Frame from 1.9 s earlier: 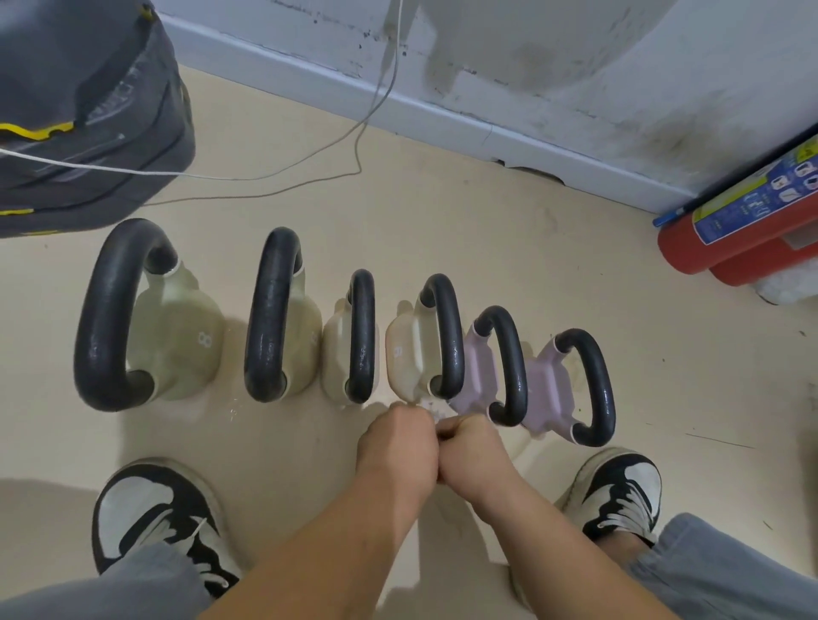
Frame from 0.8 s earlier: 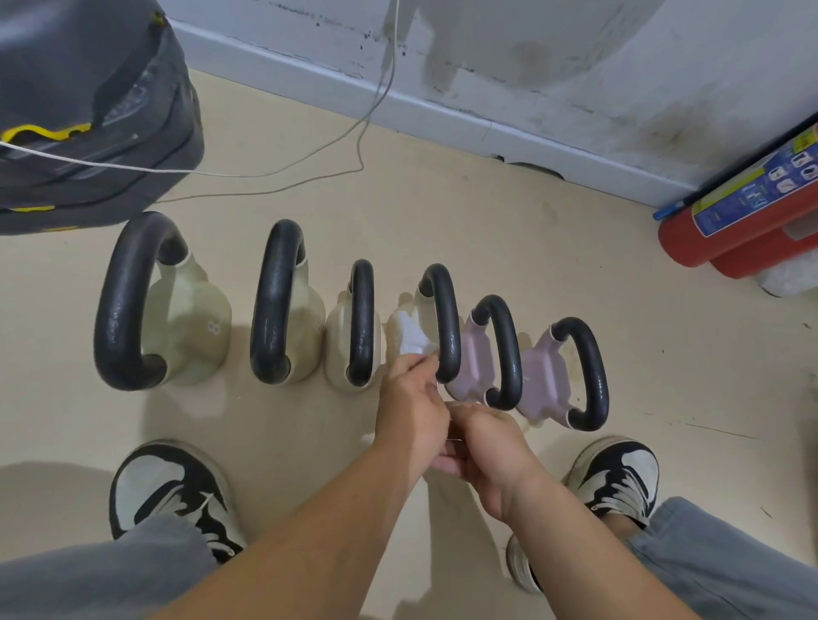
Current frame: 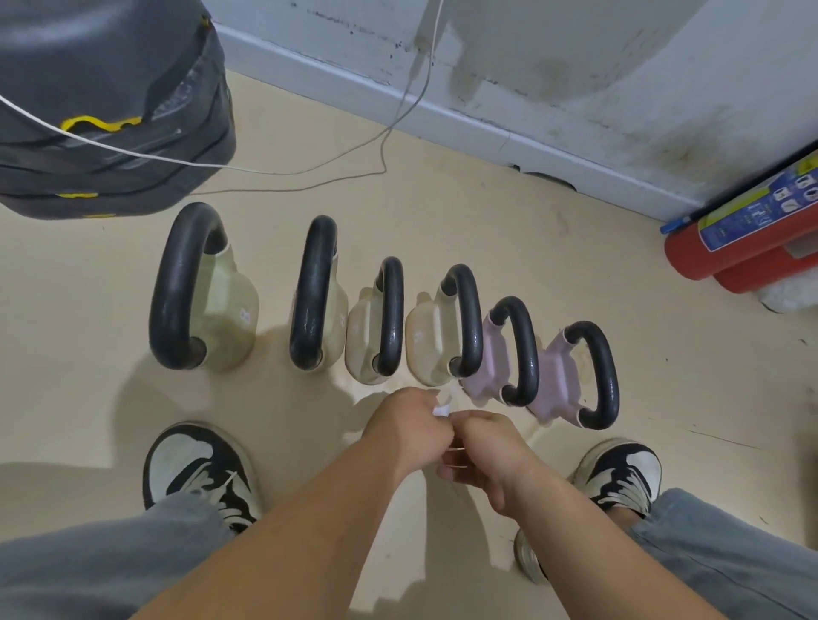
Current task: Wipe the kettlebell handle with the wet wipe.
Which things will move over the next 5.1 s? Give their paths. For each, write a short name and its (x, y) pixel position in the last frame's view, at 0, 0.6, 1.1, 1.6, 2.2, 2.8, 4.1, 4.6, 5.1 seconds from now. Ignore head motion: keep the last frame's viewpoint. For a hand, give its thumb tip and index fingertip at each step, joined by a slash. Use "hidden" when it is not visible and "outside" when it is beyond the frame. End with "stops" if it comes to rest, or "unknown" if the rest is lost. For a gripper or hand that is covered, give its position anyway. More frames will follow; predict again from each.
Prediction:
white wet wipe: (441, 409) (452, 351) (451, 369) (440, 425) (392, 420) (401, 318) (382, 323) (389, 301) (389, 292)
left hand: (441, 413)/(441, 432) (447, 369)/(467, 363) (442, 379)/(469, 363) (426, 445)/(445, 450) (389, 361)/(401, 370) (355, 293)/(357, 298) (364, 332)/(372, 346) (373, 385)/(369, 319) (381, 366)/(364, 311)
right hand: (446, 433)/(432, 432) (476, 402)/(463, 400) (469, 403)/(457, 399) (466, 450)/(449, 438) (405, 396)/(385, 407) (415, 279)/(424, 276) (414, 297)/(428, 276) (380, 258)/(381, 276) (371, 302)/(392, 308)

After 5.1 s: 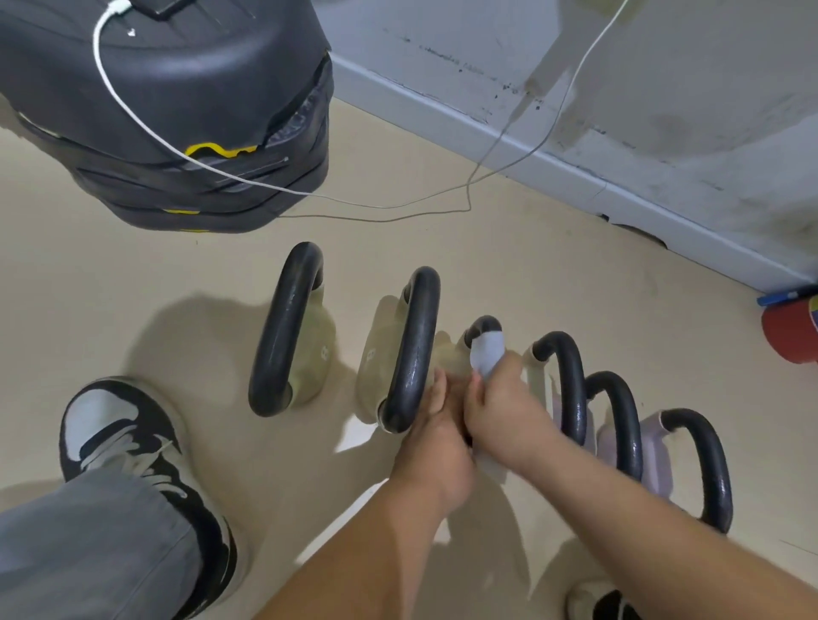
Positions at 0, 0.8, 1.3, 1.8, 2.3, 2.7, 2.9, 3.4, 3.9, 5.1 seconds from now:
white wet wipe: (487, 358) (500, 376) (487, 379) (498, 366) (475, 337) (513, 367) (500, 356) (468, 329) (474, 324) (487, 331)
left hand: (467, 435)/(452, 370) (456, 412)/(471, 383) (482, 414)/(472, 378) (453, 423)/(461, 369) (475, 392)/(479, 384) (452, 424)/(461, 371) (454, 426)/(471, 389) (455, 426)/(470, 389) (455, 430)/(464, 373) (448, 442)/(457, 378)
right hand: (468, 368)/(487, 375) (483, 317)/(494, 325) (467, 396)/(487, 409) (477, 325)/(479, 335) (449, 372)/(479, 324) (479, 323)/(481, 333) (475, 340)/(479, 330) (472, 352)/(486, 324) (475, 323)/(478, 332) (476, 345)/(486, 338)

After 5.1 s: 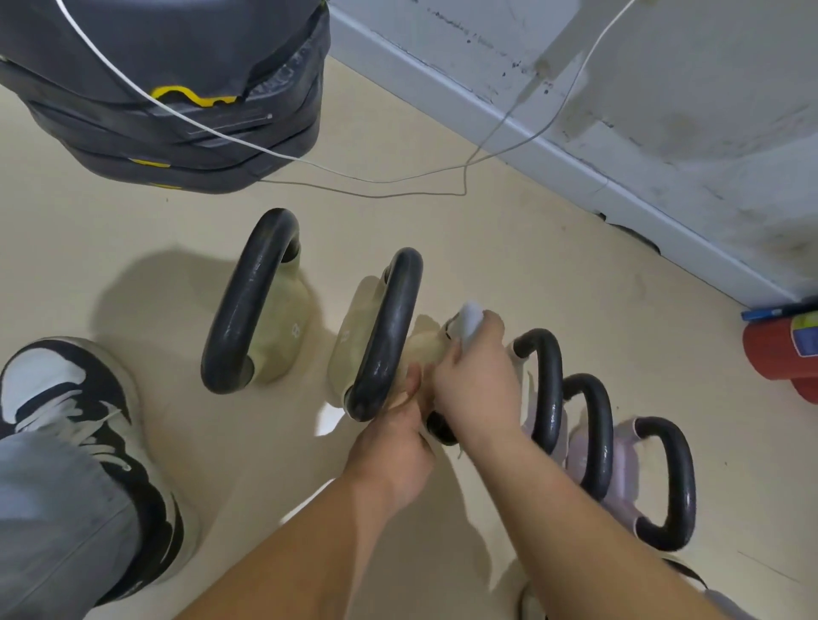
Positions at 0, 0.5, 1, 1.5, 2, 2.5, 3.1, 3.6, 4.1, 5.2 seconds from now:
white wet wipe: (468, 322) (456, 398) (457, 452) (459, 395) (481, 447) (457, 386) (427, 500) (402, 552) (495, 439) (491, 329)
right hand: (455, 337)/(466, 329) (436, 403)/(465, 388) (451, 451)/(440, 451) (456, 409)/(456, 373) (472, 460)/(482, 428) (434, 436)/(437, 379) (425, 539)/(411, 492) (404, 491)/(409, 479) (529, 431)/(518, 390) (491, 343)/(469, 367)

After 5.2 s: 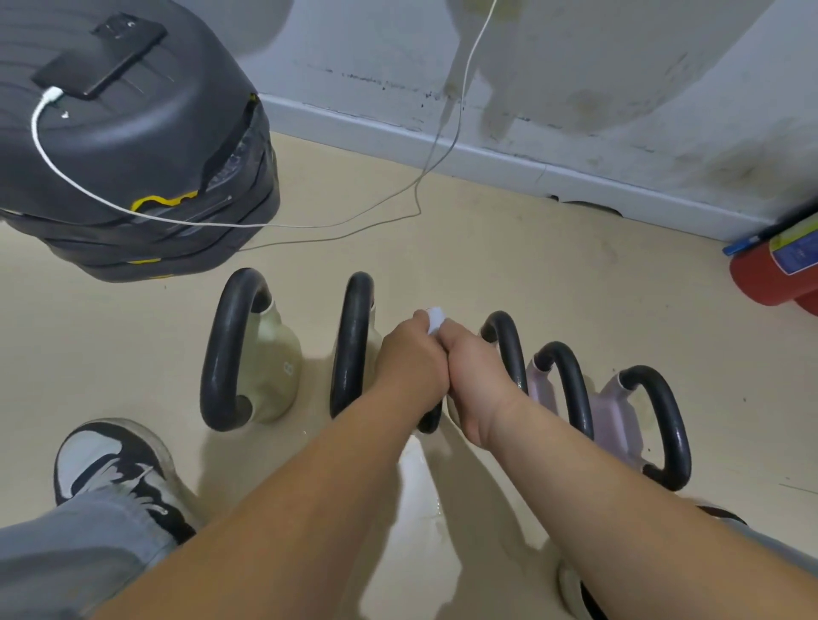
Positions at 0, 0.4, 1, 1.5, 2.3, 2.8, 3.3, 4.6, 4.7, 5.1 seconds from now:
white wet wipe: (435, 320) (433, 379) (428, 419) (430, 426) (426, 449) (397, 519) (306, 479) (336, 264) (339, 276) (356, 287)
left hand: (432, 326)/(437, 351) (429, 386)/(451, 385) (421, 410)/(451, 417) (415, 427)/(418, 412) (424, 452)/(443, 494) (383, 475)/(392, 494) (299, 439)/(280, 448) (279, 260)/(307, 248) (294, 284)/(316, 268) (345, 280)/(349, 277)
right hand: (436, 331)/(422, 356) (436, 404)/(416, 380) (438, 442)/(410, 445) (441, 431)/(415, 454) (433, 480)/(433, 493) (410, 485)/(399, 509) (335, 431)/(315, 456) (347, 237)/(350, 248) (353, 247)/(360, 258) (376, 273)/(383, 245)

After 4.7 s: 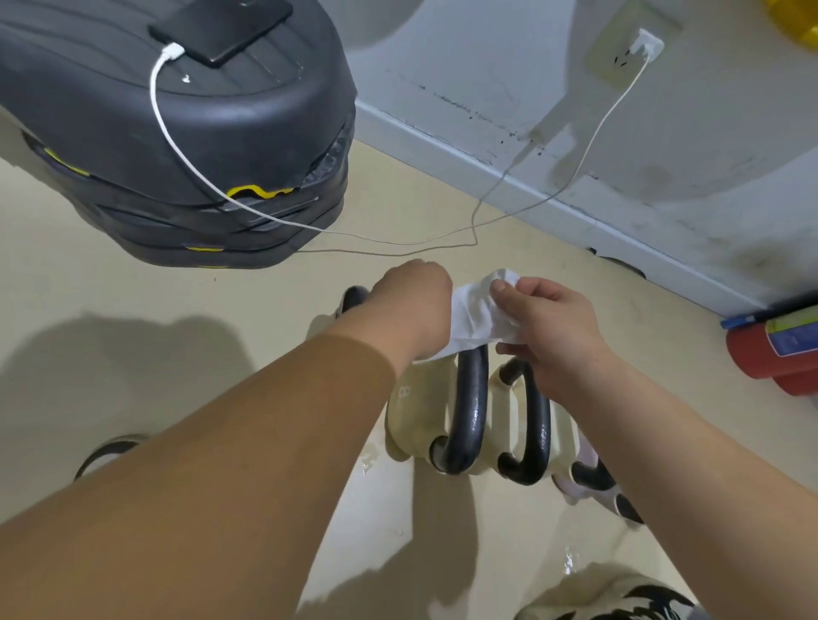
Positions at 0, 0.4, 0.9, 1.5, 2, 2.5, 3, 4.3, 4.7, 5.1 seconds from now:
white wet wipe: (473, 316) (479, 327) (477, 364) (447, 314) (467, 398) (453, 322) (468, 389) (467, 390) (444, 322) (433, 324)
left hand: (420, 315)/(435, 300) (473, 319)/(466, 314) (467, 402)/(488, 386) (414, 392)/(426, 365) (429, 380)/(449, 390) (414, 397)/(411, 368) (426, 380)/(442, 387) (428, 379)/(440, 386) (418, 405)/(423, 377) (416, 403)/(422, 377)
right hand: (495, 289)/(509, 304) (510, 318)/(510, 289) (494, 429)/(475, 443) (455, 327)/(449, 330) (445, 423)/(500, 363) (456, 347)/(479, 317) (443, 406)/(509, 348) (441, 412)/(501, 352) (447, 324)/(472, 282) (455, 342)/(454, 333)

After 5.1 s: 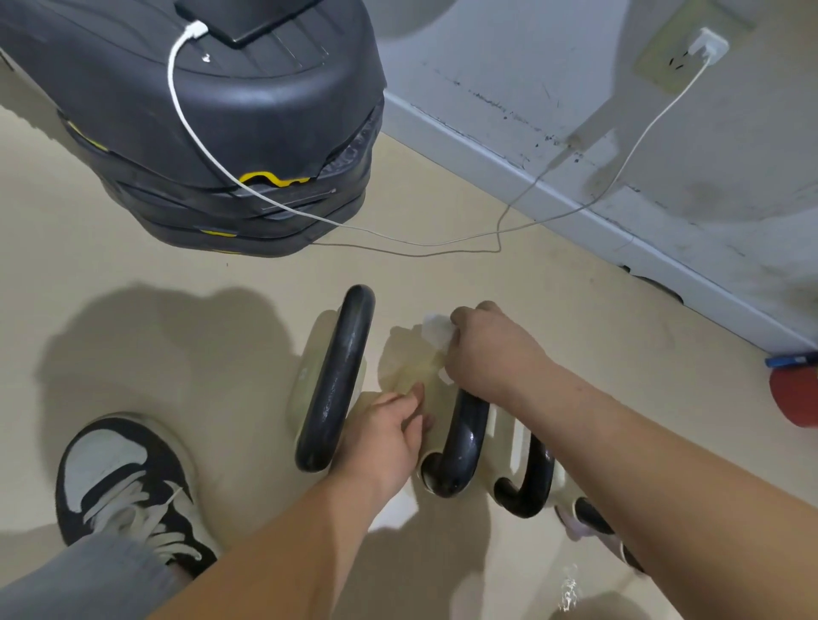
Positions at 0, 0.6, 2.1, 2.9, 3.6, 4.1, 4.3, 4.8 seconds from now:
white wet wipe: (438, 332) (451, 360) (472, 414) (466, 407) (454, 487) (443, 527) (478, 510) (486, 453)
left hand: (413, 413)/(423, 386) (413, 404)/(418, 381) (405, 432)/(417, 444) (393, 474)/(410, 471) (388, 475)/(404, 445) (401, 476)/(403, 494) (475, 442)/(453, 495) (529, 386)/(529, 396)
right hand: (459, 354)/(459, 344) (454, 336)/(458, 339) (434, 440)/(470, 417) (445, 433)/(452, 447) (433, 499)/(423, 478) (442, 529)/(428, 536) (467, 526)/(460, 478) (527, 436)/(501, 414)

